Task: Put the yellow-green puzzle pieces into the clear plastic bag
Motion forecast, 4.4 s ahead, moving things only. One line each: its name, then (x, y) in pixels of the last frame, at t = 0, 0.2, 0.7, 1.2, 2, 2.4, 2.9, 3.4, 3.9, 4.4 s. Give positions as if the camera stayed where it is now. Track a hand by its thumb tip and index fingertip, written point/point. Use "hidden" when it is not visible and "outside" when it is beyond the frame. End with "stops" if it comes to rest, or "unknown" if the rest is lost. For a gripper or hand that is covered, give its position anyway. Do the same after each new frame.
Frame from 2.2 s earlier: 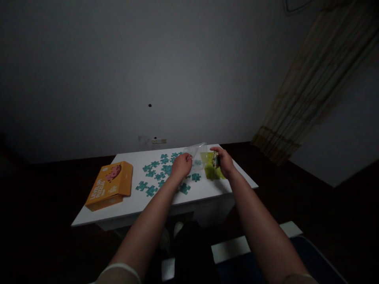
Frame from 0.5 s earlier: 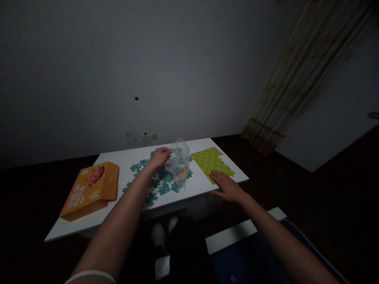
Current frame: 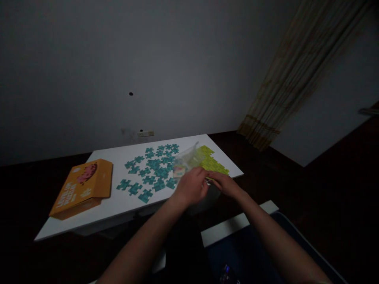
small yellow-green puzzle section: hidden hidden hidden hidden hidden hidden (213, 149) (213, 145) (205, 150) (203, 151)
left hand: (200, 179)/(204, 171) (207, 179)/(209, 166) (205, 171)/(206, 171) (206, 176)/(202, 167) (207, 173)/(205, 165) (214, 175)/(211, 163) (228, 172)/(216, 161) stops
right hand: (210, 182)/(204, 177) (211, 175)/(206, 174) (216, 167)/(211, 164) (223, 175)/(214, 170) (223, 155)/(219, 150) (214, 154)/(211, 151) (212, 156)/(212, 150) (213, 146)/(214, 145) (207, 155)/(205, 150) (209, 157)/(203, 151)

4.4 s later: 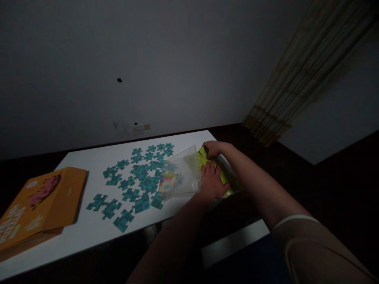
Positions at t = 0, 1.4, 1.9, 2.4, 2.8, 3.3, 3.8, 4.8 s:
clear plastic bag: (179, 174) (179, 174) (179, 174) (179, 174) (179, 174) (179, 174) (179, 174) (171, 172)
small yellow-green puzzle section: (203, 151) (200, 147) (198, 151) (199, 150) (200, 149) (205, 149) (214, 151) (233, 156)
left hand: (232, 182)/(218, 166) (231, 180)/(223, 166) (230, 180)/(223, 165) (231, 180)/(223, 165) (231, 180)/(222, 164) (229, 178)/(224, 165) (212, 153)/(207, 148) (200, 169)/(203, 160)
right hand: (210, 159)/(203, 151) (204, 151)/(201, 148) (206, 156)/(203, 153) (206, 154)/(201, 151) (205, 152)/(201, 150) (213, 151)/(210, 149) (223, 161)/(219, 156) (234, 157)/(236, 152)

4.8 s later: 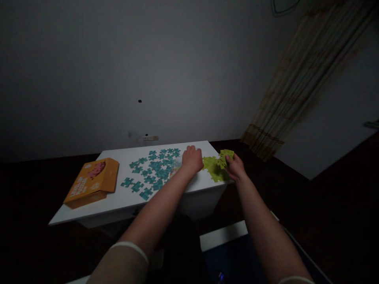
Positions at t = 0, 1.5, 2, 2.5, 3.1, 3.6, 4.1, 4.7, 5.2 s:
large yellow-green puzzle section: (215, 170) (215, 170) (220, 172) (213, 175) (211, 177) (204, 178) (205, 180) (205, 178) (208, 185)
small yellow-green puzzle section: (226, 158) (176, 167) stops
left hand: (200, 163)/(202, 157) (165, 150)/(171, 148) (209, 186)/(210, 184) (209, 191)/(208, 180) (199, 173)/(203, 171) (206, 190)/(203, 180) (209, 190)/(209, 182) (200, 173)/(202, 171) (206, 191)/(205, 180)
right hand: (224, 155)/(227, 154) (196, 167)/(197, 162) (204, 166)/(203, 168) (217, 186)/(214, 178) (214, 189)/(211, 183) (218, 172)/(215, 171) (213, 180)/(208, 175) (211, 187)/(207, 176) (219, 187)/(210, 183)

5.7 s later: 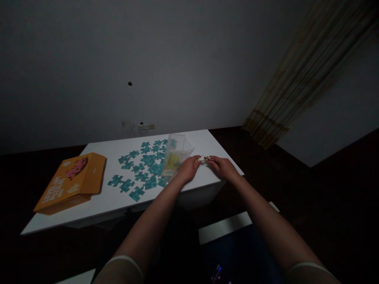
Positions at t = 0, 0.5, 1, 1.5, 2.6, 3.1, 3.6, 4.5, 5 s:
large yellow-green puzzle section: (204, 160) (207, 156) (204, 153) (203, 153) (202, 159) (204, 157) (200, 158) (178, 144) hidden
left hand: (201, 162)/(202, 158) (205, 155)/(205, 160) (203, 153)/(204, 155) (199, 149)/(201, 147) (199, 147)/(200, 149) (204, 148)/(203, 147) (193, 147)/(198, 153) (168, 151)/(169, 155) (162, 150)/(162, 151)
right hand: (210, 162)/(206, 159) (219, 148)/(214, 150) (203, 152)/(205, 151) (206, 152)/(202, 149) (204, 155)/(208, 154) (205, 150)/(202, 149) (196, 160)/(198, 152) (177, 150)/(174, 145) (169, 164)/(171, 143)

